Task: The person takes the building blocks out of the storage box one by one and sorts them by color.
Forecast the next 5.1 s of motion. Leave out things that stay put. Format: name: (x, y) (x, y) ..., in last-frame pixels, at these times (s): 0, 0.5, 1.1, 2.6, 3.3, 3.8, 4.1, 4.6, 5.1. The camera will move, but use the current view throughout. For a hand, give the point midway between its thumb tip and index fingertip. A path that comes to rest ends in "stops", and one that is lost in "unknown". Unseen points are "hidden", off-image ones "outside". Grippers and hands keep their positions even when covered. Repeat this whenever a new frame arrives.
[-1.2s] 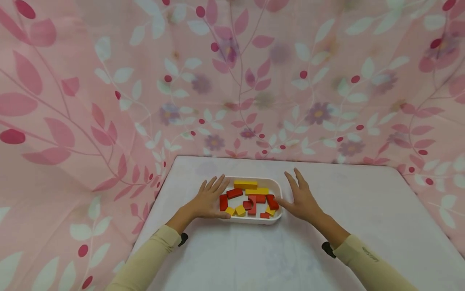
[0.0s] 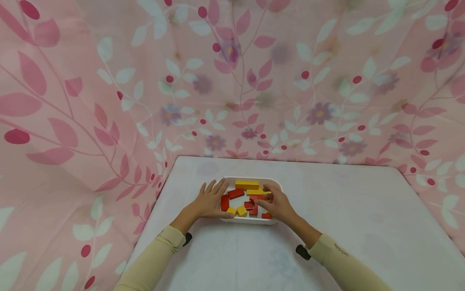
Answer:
red rectangular block: (254, 206) (254, 206) (253, 204) (243, 203) (242, 199) (242, 198) (248, 193) (263, 185) (280, 180)
right hand: (256, 194) (253, 200) (249, 206) (240, 210) (239, 201) (241, 200) (248, 196) (264, 187) (280, 182)

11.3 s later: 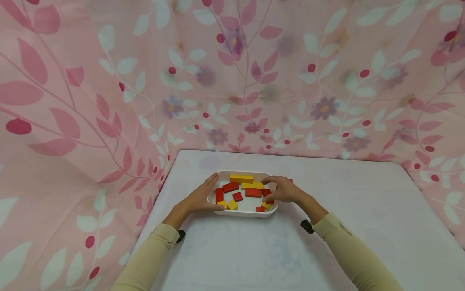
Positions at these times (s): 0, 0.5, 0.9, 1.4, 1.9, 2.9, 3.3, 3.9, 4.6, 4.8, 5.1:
red rectangular block: (268, 196) (268, 196) (267, 196) (267, 196) (267, 186) (279, 178) (288, 180) (303, 182) (310, 184) (307, 187) (303, 186)
right hand: (260, 192) (261, 198) (261, 201) (260, 198) (263, 187) (274, 177) (281, 180) (300, 183) (306, 188) (302, 189) (300, 188)

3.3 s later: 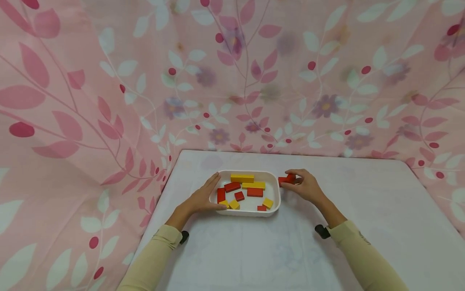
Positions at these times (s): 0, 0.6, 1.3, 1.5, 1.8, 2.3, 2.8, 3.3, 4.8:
red rectangular block: (290, 179) (305, 181) (312, 183) (309, 186) (305, 185) (302, 184) stops
right hand: (283, 179) (301, 182) (308, 186) (304, 188) (302, 187) (299, 186) stops

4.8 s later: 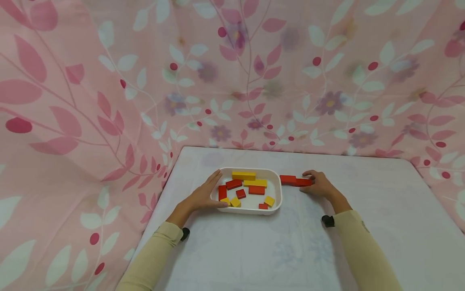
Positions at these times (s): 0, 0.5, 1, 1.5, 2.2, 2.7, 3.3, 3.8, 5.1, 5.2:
right hand: (301, 182) (305, 173) (278, 173) (260, 179) (247, 183) (238, 183) (230, 185) (229, 186) (231, 190) (231, 190)

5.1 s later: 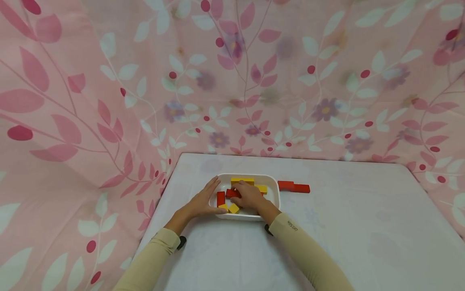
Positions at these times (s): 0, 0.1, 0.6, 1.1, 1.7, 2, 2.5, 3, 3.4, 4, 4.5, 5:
red rectangular block: (234, 193) (235, 193) (234, 192) (233, 191) (234, 189) (238, 187) (251, 184) (272, 181) (288, 183) (310, 183) (319, 186) (319, 189)
right hand: (229, 196) (229, 195) (228, 194) (228, 192) (230, 191) (234, 189) (247, 186) (268, 183) (284, 185) (307, 186) (317, 189) (317, 192)

